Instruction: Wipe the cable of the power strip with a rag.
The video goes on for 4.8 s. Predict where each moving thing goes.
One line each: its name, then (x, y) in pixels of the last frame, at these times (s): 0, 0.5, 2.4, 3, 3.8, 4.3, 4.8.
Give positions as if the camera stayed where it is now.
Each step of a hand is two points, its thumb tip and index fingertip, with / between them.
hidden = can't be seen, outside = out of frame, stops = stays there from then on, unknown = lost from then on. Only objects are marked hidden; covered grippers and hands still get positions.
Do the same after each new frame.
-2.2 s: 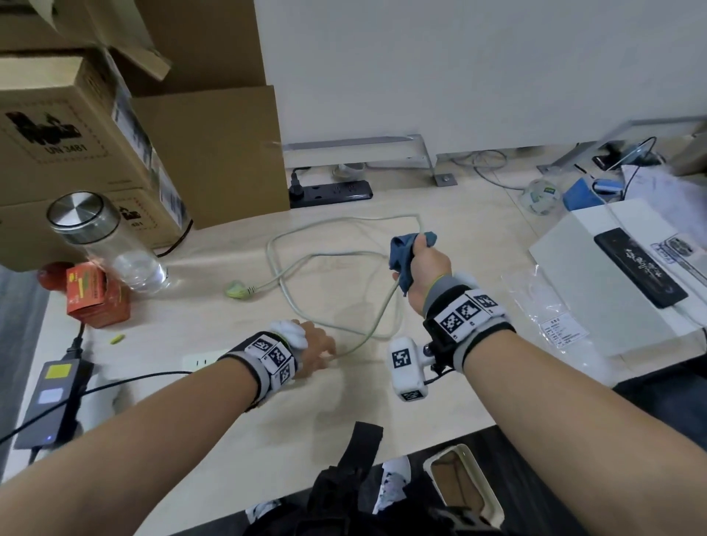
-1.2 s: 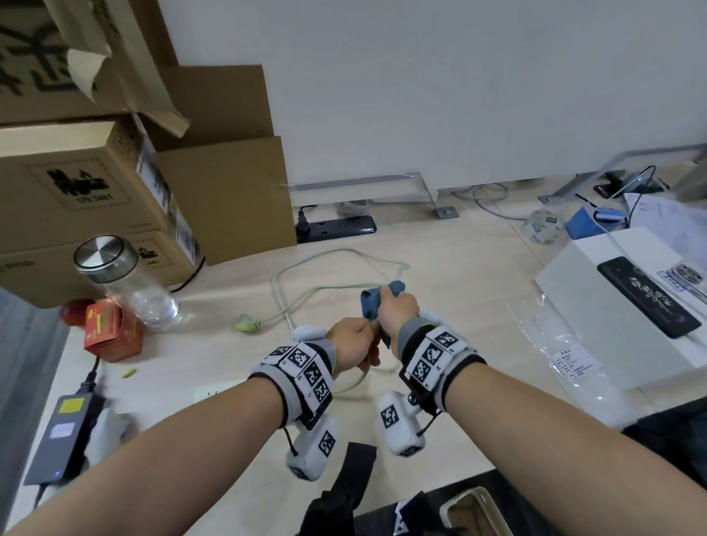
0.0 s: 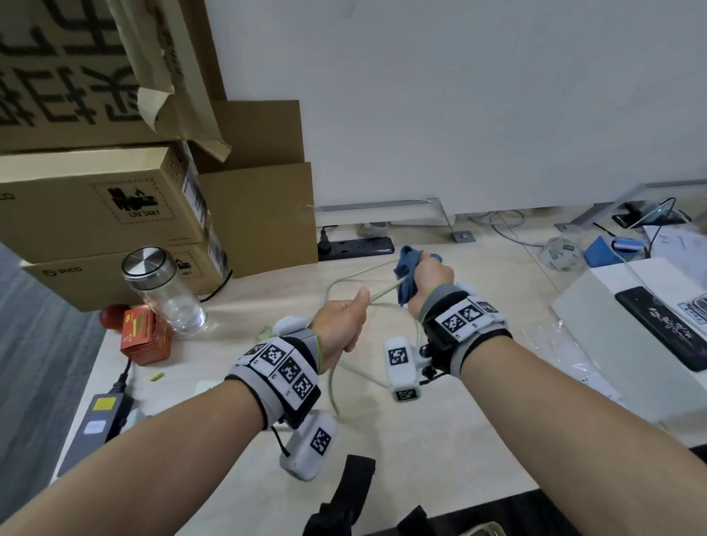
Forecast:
blue rag: (408, 269) (422, 239) (388, 234) (365, 244) (365, 252) (371, 242) (377, 231)
pale power strip cable with greenish plug: (381, 294) (359, 268) (336, 265) (347, 262) (353, 270) (339, 268) (362, 247)
left hand: (364, 287)/(353, 320) (311, 276)/(296, 297) (299, 271)/(273, 299) (336, 259)/(309, 285) (349, 267)/(323, 291) (300, 275)/(264, 294) (354, 250)/(324, 279)
right hand: (417, 258)/(409, 263) (439, 230)/(429, 235) (400, 222)/(392, 223) (379, 229)/(374, 238) (376, 237)/(369, 245) unknown

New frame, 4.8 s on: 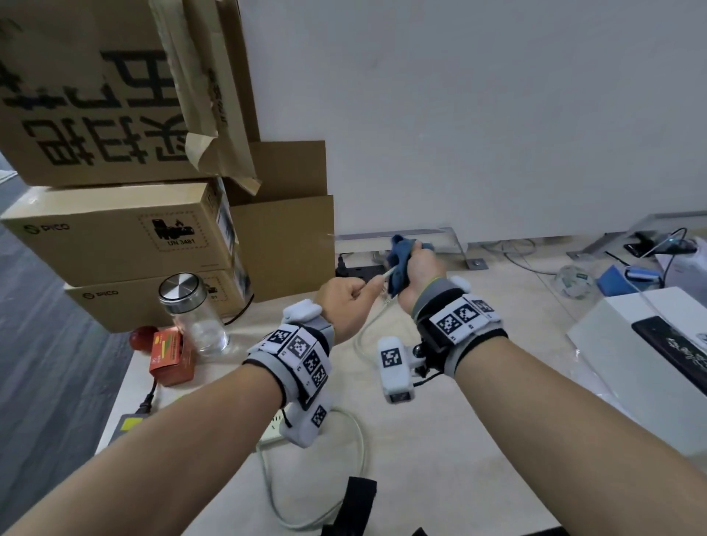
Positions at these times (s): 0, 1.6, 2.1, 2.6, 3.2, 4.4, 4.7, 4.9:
blue rag: (399, 261) (423, 254) (389, 267) (414, 258) (414, 260) (406, 266) (389, 280) (396, 281)
pale power strip cable with greenish plug: (386, 276) (396, 279) (379, 275) (383, 295) (393, 278) (387, 314) (382, 305) (387, 300)
left hand: (379, 279)/(351, 306) (380, 282)/(354, 310) (381, 268)/(371, 297) (366, 311)/(351, 327) (379, 276)/(355, 302) (375, 334)/(366, 348) (376, 288)/(375, 322) (385, 293)/(365, 325)
right hand: (380, 238)/(389, 252) (437, 241)/(430, 247) (406, 246)/(396, 263) (428, 236)/(426, 249) (430, 244)/(420, 252) (426, 252)/(411, 261) (403, 261)/(392, 274) (415, 263)/(403, 278)

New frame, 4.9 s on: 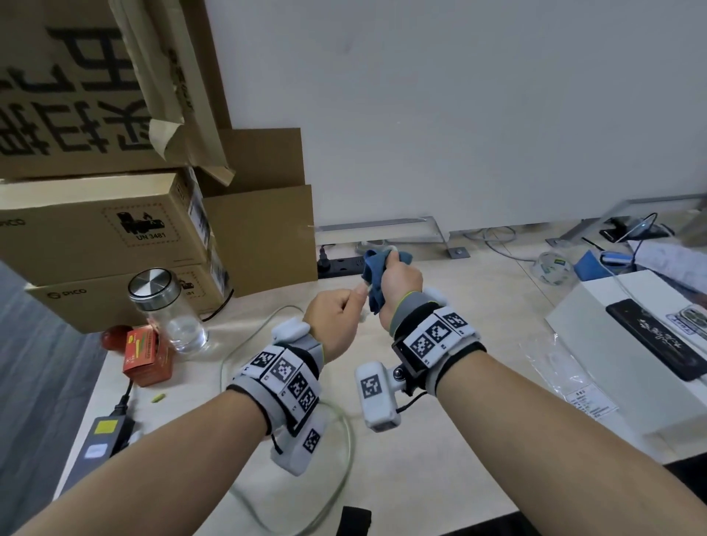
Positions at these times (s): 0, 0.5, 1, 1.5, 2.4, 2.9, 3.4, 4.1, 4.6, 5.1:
blue rag: (376, 272) (392, 273) (383, 288) (384, 296) (376, 296) (388, 255) (401, 273) (388, 283) (405, 266) (413, 272)
pale power strip cable with greenish plug: (366, 291) (373, 310) (376, 308) (372, 349) (364, 365) (358, 362) (343, 411) (348, 370) (344, 415) (345, 414)
left hand: (363, 284)/(343, 317) (358, 320)/(359, 335) (372, 310)/(355, 330) (350, 366)/(336, 370) (369, 304)/(370, 310) (366, 290)/(378, 308) (390, 303)/(390, 319) (376, 291)/(384, 311) (391, 298)/(391, 316) (385, 284)/(382, 301)
right hand: (394, 253)/(383, 268) (410, 258)/(395, 270) (397, 265)/(391, 282) (397, 279)/(394, 293) (387, 277)/(375, 279) (386, 258)/(378, 254) (398, 248)/(391, 272) (384, 271)/(390, 250) (411, 249)/(392, 278) (437, 256)/(395, 258)

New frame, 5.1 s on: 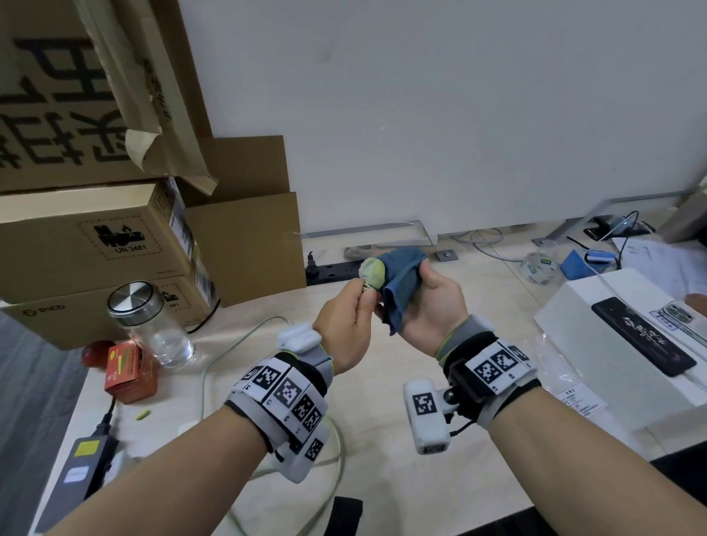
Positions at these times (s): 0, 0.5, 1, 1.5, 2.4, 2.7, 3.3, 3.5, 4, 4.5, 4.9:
blue rag: (399, 277) (360, 275) (365, 282) (385, 253) (375, 271) (405, 255) (366, 263) (361, 266) (378, 253) (372, 250) (373, 239)
pale power strip cable with greenish plug: (333, 425) (330, 373) (332, 378) (333, 369) (318, 404) (331, 424) (328, 366) (319, 370) (320, 402) (339, 353) (324, 358)
left hand: (371, 290)/(368, 308) (366, 288)/(361, 313) (361, 293)/(342, 309) (379, 266)/(376, 308) (378, 287)/(377, 314) (388, 291)/(377, 309) (373, 280)/(372, 301) (372, 282)/(373, 301) (385, 286)/(380, 304) (364, 261)/(366, 295) (368, 264)/(367, 291)
right hand: (423, 260)/(381, 264) (374, 271)/(358, 258) (376, 281)/(359, 266) (400, 243)/(375, 267) (382, 246)/(376, 262) (403, 231)/(376, 249) (382, 248)/(374, 233) (370, 258)/(368, 253) (395, 242)/(387, 261) (395, 233)/(368, 248) (376, 249)/(372, 253)

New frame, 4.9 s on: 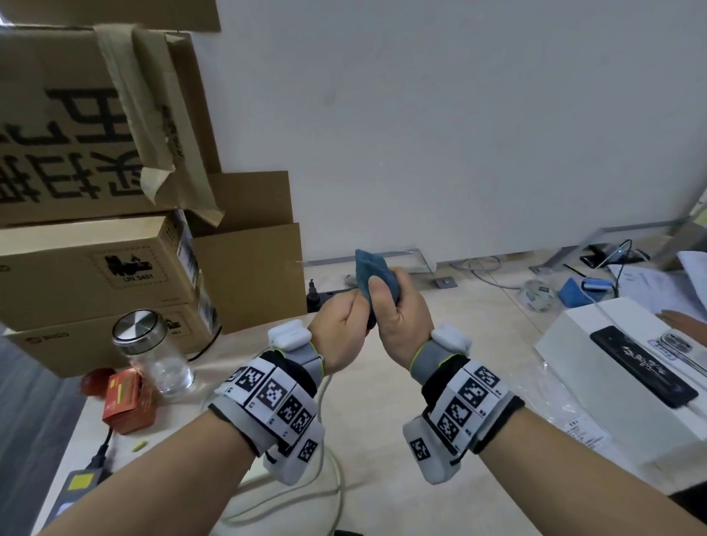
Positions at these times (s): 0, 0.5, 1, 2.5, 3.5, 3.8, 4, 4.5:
blue rag: (372, 273) (371, 262) (359, 263) (375, 251) (330, 270) (337, 268) (341, 255) (396, 255)
pale power strip cable with greenish plug: (325, 390) (314, 431) (320, 446) (315, 370) (324, 372) (314, 376) (313, 430) (316, 425)
left hand: (368, 297)/(367, 324) (370, 291)/(361, 321) (367, 299)/(366, 315) (351, 270)/(349, 300) (345, 280)/(350, 307) (354, 282)/(359, 301) (351, 278)/(350, 304) (367, 275)/(357, 299)
right hand: (376, 283)/(371, 286) (379, 259)/(362, 277) (354, 261)/(345, 265) (379, 233)/(359, 246) (345, 272)/(341, 246) (340, 261)/(352, 246) (354, 246)/(347, 254) (394, 246)/(371, 259)

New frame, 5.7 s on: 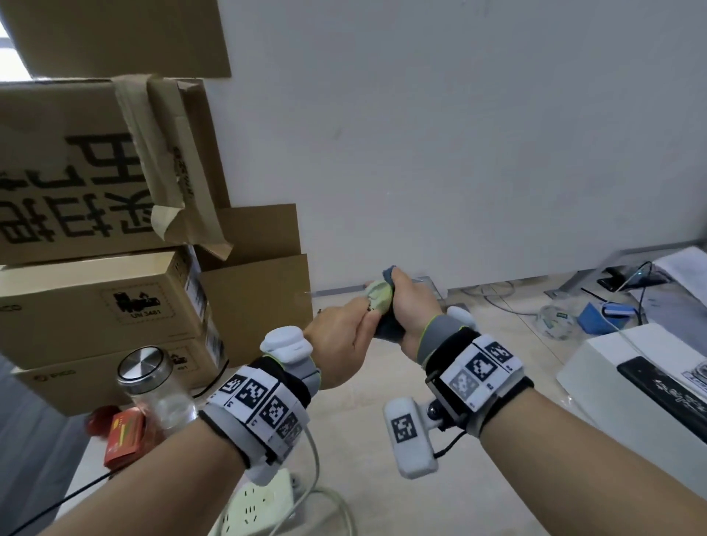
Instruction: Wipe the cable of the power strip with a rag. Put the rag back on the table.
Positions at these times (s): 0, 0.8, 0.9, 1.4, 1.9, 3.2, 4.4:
blue rag: (390, 315) (361, 290) (362, 290) (330, 298) (330, 316) (350, 443) (132, 456)
pale power strip cable with greenish plug: (314, 451) (311, 469) (305, 467) (260, 472) (263, 477) (349, 508) (349, 508)
left hand: (375, 312)/(363, 328) (371, 325)/(365, 348) (359, 322)/(354, 349) (326, 341)/(318, 363) (320, 365)/(314, 381) (328, 411)/(346, 433) (87, 475)/(109, 457)
right hand: (386, 269)/(364, 286) (374, 277)/(354, 295) (372, 271)/(348, 296) (341, 291)/(327, 310) (345, 315)/(328, 328) (355, 391)/(344, 410) (168, 439)/(170, 386)

